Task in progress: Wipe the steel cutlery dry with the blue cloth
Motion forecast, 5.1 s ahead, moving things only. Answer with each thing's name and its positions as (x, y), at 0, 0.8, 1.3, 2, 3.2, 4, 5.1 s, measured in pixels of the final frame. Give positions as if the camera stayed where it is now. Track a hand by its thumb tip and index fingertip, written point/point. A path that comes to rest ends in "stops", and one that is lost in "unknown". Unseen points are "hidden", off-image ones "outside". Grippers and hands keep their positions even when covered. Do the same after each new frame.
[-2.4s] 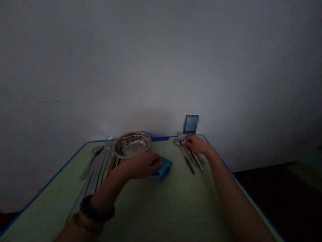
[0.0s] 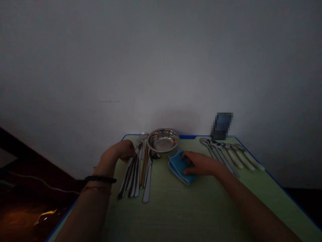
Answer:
blue cloth: (181, 167) (181, 166) (180, 166) (181, 166) (173, 156) (217, 122) (204, 136)
long steel spoon with round bowl: (141, 153) (141, 153) (141, 153) (138, 149) (138, 139) (177, 141) (192, 137)
left hand: (136, 155)/(135, 154) (143, 152)/(141, 149) (142, 152)/(140, 148) (141, 148)/(138, 145) (144, 143)/(143, 140) (171, 144)/(168, 151) (186, 140)/(184, 146)
right hand: (185, 174)/(182, 160) (185, 175)/(183, 160) (185, 174)/(182, 160) (185, 174)/(182, 159) (175, 169)/(174, 154) (220, 124)/(217, 122) (209, 122)/(205, 132)

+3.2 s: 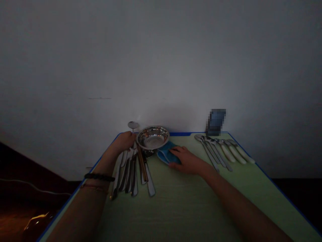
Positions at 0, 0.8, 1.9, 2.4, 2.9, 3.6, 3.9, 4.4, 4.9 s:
blue cloth: (168, 153) (211, 119) (198, 132) (197, 125) (188, 130) (196, 115) (185, 125) (190, 119) (188, 125)
long steel spoon with round bowl: (132, 138) (173, 138) (190, 132) (190, 133) (187, 133) (189, 133) (185, 135) stops
left hand: (139, 141)/(138, 139) (165, 142)/(163, 149) (180, 137)/(178, 143) (178, 138)/(175, 147) (179, 138)/(175, 145) (177, 140)/(172, 150) (178, 140)/(175, 150) (175, 140)/(172, 148) (178, 142)/(176, 151)
right hand: (170, 166)/(169, 152) (214, 120)/(211, 118) (202, 118)/(198, 129) (210, 110)/(198, 113) (192, 124)/(185, 126) (207, 113)/(196, 109) (192, 123)/(184, 122) (193, 127)/(193, 120) (191, 123)/(188, 120)

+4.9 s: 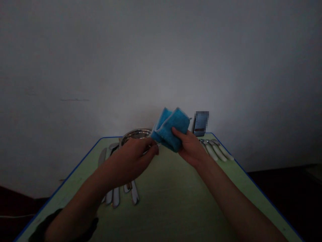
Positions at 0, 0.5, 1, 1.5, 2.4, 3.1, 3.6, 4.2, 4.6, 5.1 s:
blue cloth: (171, 128) (181, 125) (179, 126) (183, 149) (181, 163) (181, 163) (175, 164) (193, 122) (177, 144) (174, 155)
long steel spoon with round bowl: (160, 140) (167, 142) (168, 147) (158, 143) (161, 155) (164, 160) (158, 160) (157, 146) (154, 145) (154, 147)
left hand: (159, 147)/(157, 156) (162, 150)/(156, 162) (167, 157)/(159, 168) (146, 137)/(140, 152) (157, 157)/(153, 167) (161, 161)/(154, 172) (154, 162)/(148, 176) (142, 150)/(135, 161) (142, 149)/(136, 161) (146, 148)/(142, 159)
right hand: (173, 127)/(171, 124) (185, 125)/(183, 123) (181, 125)/(179, 124) (185, 148)/(180, 145) (180, 164)/(180, 163) (182, 162)/(178, 161) (178, 162)/(178, 162) (199, 119)/(191, 117) (183, 134)/(174, 138) (174, 151)/(174, 152)

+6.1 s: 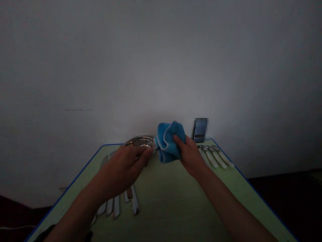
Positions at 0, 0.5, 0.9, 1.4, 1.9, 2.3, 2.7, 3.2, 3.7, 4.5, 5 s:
blue cloth: (173, 151) (172, 159) (171, 158) (173, 141) (173, 155) (176, 159) (181, 135) (180, 137) (180, 141) (183, 162) (182, 160)
long steel spoon with round bowl: (156, 149) (153, 152) (150, 151) (152, 151) (152, 147) (153, 150) (166, 152) (163, 155) (160, 150) stops
left hand: (157, 152)/(150, 167) (144, 145)/(132, 165) (145, 146)/(132, 165) (146, 154)/(145, 166) (144, 145)/(144, 155) (146, 147)/(150, 156) (154, 169)/(156, 171) (155, 168)/(157, 169) (151, 159)/(152, 163) (146, 156)/(150, 159) (153, 154)/(150, 164)

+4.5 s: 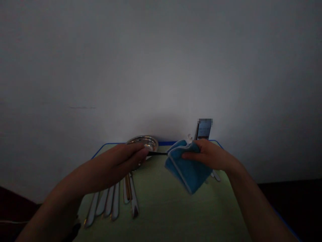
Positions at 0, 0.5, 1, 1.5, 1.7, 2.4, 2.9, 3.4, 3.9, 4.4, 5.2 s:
blue cloth: (187, 165) (187, 163) (187, 163) (188, 164) (186, 163) (186, 164) (186, 163) (186, 140) (182, 170) (178, 158) (175, 151)
long steel spoon with round bowl: (161, 154) (161, 153) (160, 155) (161, 155) (161, 154) (160, 155) (160, 155) (166, 147) (158, 154) (155, 148) (178, 173)
left hand: (148, 156)/(151, 160) (154, 155)/(152, 166) (156, 159)/(149, 169) (159, 159)/(152, 167) (159, 156)/(150, 169) (156, 155)/(145, 171) (156, 155)/(144, 171) (160, 150)/(154, 165) (151, 158)/(149, 167) (148, 149)/(149, 157) (182, 178)/(183, 187)
right hand: (183, 157)/(186, 161) (183, 149)/(187, 156) (181, 153)/(183, 154) (182, 154)/(184, 154) (181, 154)/(186, 156) (181, 154)/(186, 157) (182, 153)/(187, 157) (191, 129)/(190, 142) (177, 163)/(177, 161) (178, 141)/(184, 153) (181, 141)/(177, 143)

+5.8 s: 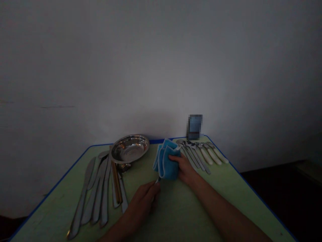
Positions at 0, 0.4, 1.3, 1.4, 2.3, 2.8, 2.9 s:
long steel spoon with round bowl: (158, 179) (160, 173) (160, 175) (161, 175) (160, 176) (161, 180) (162, 180)
left hand: (159, 182)/(157, 200) (159, 176)/(157, 191) (161, 183)/(155, 198) (160, 183)/(154, 199) (163, 181)/(161, 197) (163, 188)/(159, 205) (161, 193)/(157, 210)
right hand: (168, 157)/(168, 150) (174, 146)/(171, 145) (171, 149)/(169, 148) (173, 147)/(171, 146) (168, 152)/(165, 153) stops

